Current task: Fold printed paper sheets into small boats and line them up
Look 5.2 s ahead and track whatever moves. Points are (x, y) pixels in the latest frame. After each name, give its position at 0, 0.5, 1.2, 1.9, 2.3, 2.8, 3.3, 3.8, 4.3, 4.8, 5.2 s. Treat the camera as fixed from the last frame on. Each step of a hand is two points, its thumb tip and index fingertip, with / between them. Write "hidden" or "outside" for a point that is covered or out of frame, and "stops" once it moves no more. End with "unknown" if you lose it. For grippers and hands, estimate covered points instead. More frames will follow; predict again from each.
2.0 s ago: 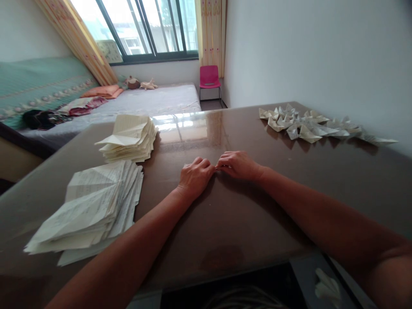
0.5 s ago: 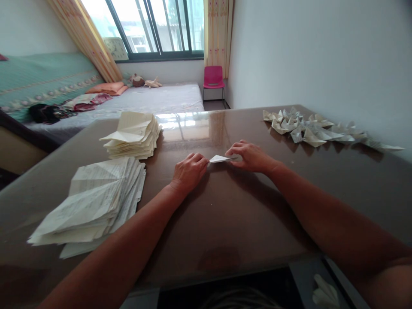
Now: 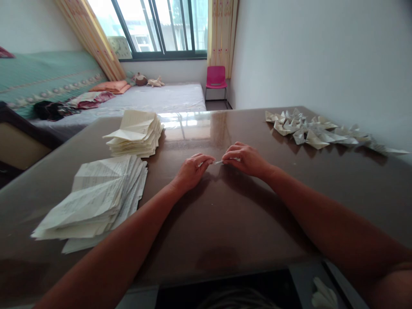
folded white printed paper sheet: (218, 162) (219, 162) (219, 168) (218, 166) (217, 164) (217, 163) (216, 168) (219, 169) stops
left hand: (213, 162)/(217, 163) (214, 164)/(218, 165) (213, 172)/(218, 170) (218, 174)/(222, 171) (215, 169)/(216, 164) (214, 165)/(212, 166) (204, 167)/(215, 166) (218, 175)/(219, 172) (219, 169)/(220, 169) stops
right hand: (224, 162)/(223, 163) (225, 162)/(224, 164) (228, 169)/(225, 171) (224, 169)/(222, 170) (222, 164)/(223, 166) (222, 164)/(221, 165) (230, 168)/(224, 171) stops

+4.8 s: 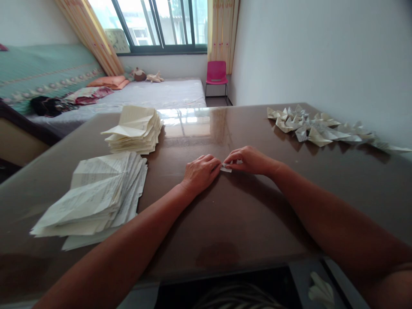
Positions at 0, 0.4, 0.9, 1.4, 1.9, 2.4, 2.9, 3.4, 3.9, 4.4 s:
folded white printed paper sheet: (223, 168) (222, 168) (222, 166) (221, 165) (217, 163) (219, 162) (219, 165) (218, 167) (216, 165) (216, 164)
left hand: (222, 166)/(220, 167) (221, 166)/(219, 167) (220, 166)/(220, 166) (220, 167)/(219, 166) (217, 164)/(216, 165) (218, 164)/(217, 163) (218, 164)/(217, 165) (219, 166)/(217, 168) (217, 164)/(218, 166) (218, 175)/(217, 162)
right hand: (226, 167)/(225, 166) (227, 163)/(224, 165) (226, 167)/(224, 168) (225, 162)/(226, 163) (223, 166)/(220, 163) (224, 164)/(222, 163) (223, 165)/(223, 166) (221, 168)/(224, 169) (221, 166)/(223, 169) (229, 158)/(228, 162)

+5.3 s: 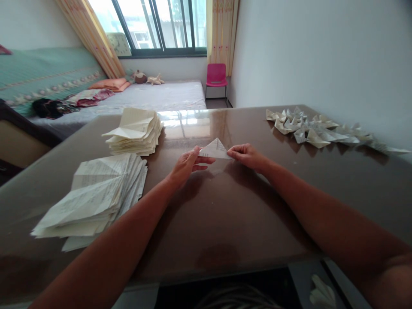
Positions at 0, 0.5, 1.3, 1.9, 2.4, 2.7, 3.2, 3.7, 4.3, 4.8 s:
folded white printed paper sheet: (216, 150) (212, 152) (214, 155) (219, 159) (224, 164) (221, 162) (217, 166) (219, 170) (223, 172) (224, 171)
left hand: (206, 153)/(212, 153) (214, 160)/(213, 156) (209, 153)/(206, 144) (213, 157)/(212, 152) (215, 162)/(218, 156) (217, 162)/(217, 152) (212, 165)/(214, 152) (210, 170)/(217, 155) (211, 174)/(218, 175) (214, 180)/(223, 176)
right hand: (227, 154)/(229, 160) (222, 157)/(227, 164) (220, 167)/(229, 171) (221, 158)/(223, 152) (227, 166)/(217, 156) (227, 163)/(221, 159) (222, 166)/(214, 156) (221, 167)/(219, 160) (235, 173)/(225, 169) (227, 164)/(223, 166)

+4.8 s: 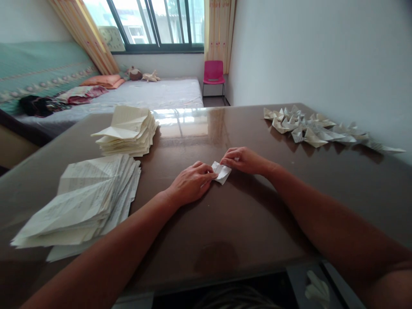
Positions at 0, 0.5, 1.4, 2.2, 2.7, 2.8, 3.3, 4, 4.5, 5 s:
left hand: (210, 181)/(220, 177) (218, 183)/(222, 179) (206, 179)/(207, 182) (222, 189)/(228, 179) (215, 180)/(217, 176) (215, 180)/(216, 177) (211, 172)/(211, 174) (211, 168)/(204, 174) (215, 174)/(220, 171) (212, 178)/(217, 174)
right hand: (224, 165)/(220, 167) (220, 169)/(213, 166) (222, 170)/(218, 173) (224, 167)/(221, 167) (227, 177)/(222, 173) (228, 175)/(223, 173) (227, 170)/(227, 170) (223, 167)/(230, 168) (223, 167)/(232, 168) (218, 170)/(219, 170)

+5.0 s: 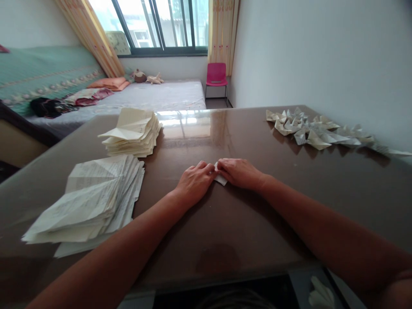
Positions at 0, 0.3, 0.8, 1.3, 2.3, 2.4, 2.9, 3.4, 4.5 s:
left hand: (214, 179)/(219, 176) (211, 178)/(215, 175) (206, 181)/(211, 181) (212, 179)/(222, 174) (213, 181)/(221, 179) (214, 181)/(222, 179) (215, 175)/(217, 164) (212, 171)/(217, 167) (207, 176)/(210, 175)
right hand: (220, 171)/(221, 171) (226, 172)/(225, 172) (229, 172)/(233, 172) (226, 169)/(224, 169) (221, 173)/(225, 170) (220, 173)/(224, 170) (219, 168)/(219, 161) (217, 170)/(218, 168) (221, 174)/(217, 171)

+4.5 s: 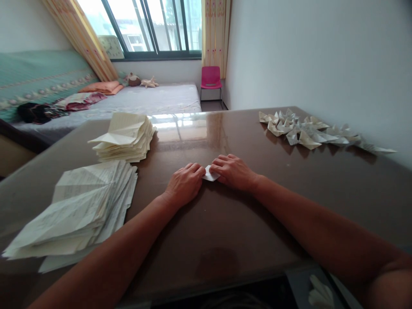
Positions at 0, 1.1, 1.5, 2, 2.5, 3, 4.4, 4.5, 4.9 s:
left hand: (201, 179)/(204, 177) (207, 178)/(205, 178) (206, 174)/(203, 177) (206, 177)/(204, 176) (207, 175)/(203, 177) (206, 171)/(201, 177) (207, 182)/(211, 175) (206, 182)/(210, 176) (199, 185)/(200, 184)
right hand: (216, 177)/(212, 174) (216, 174)/(217, 176) (214, 172)/(216, 174) (214, 173)/(218, 174) (214, 173)/(215, 172) (214, 170)/(216, 171) (217, 177)/(212, 172) (219, 178)/(215, 175) (227, 182)/(224, 180)

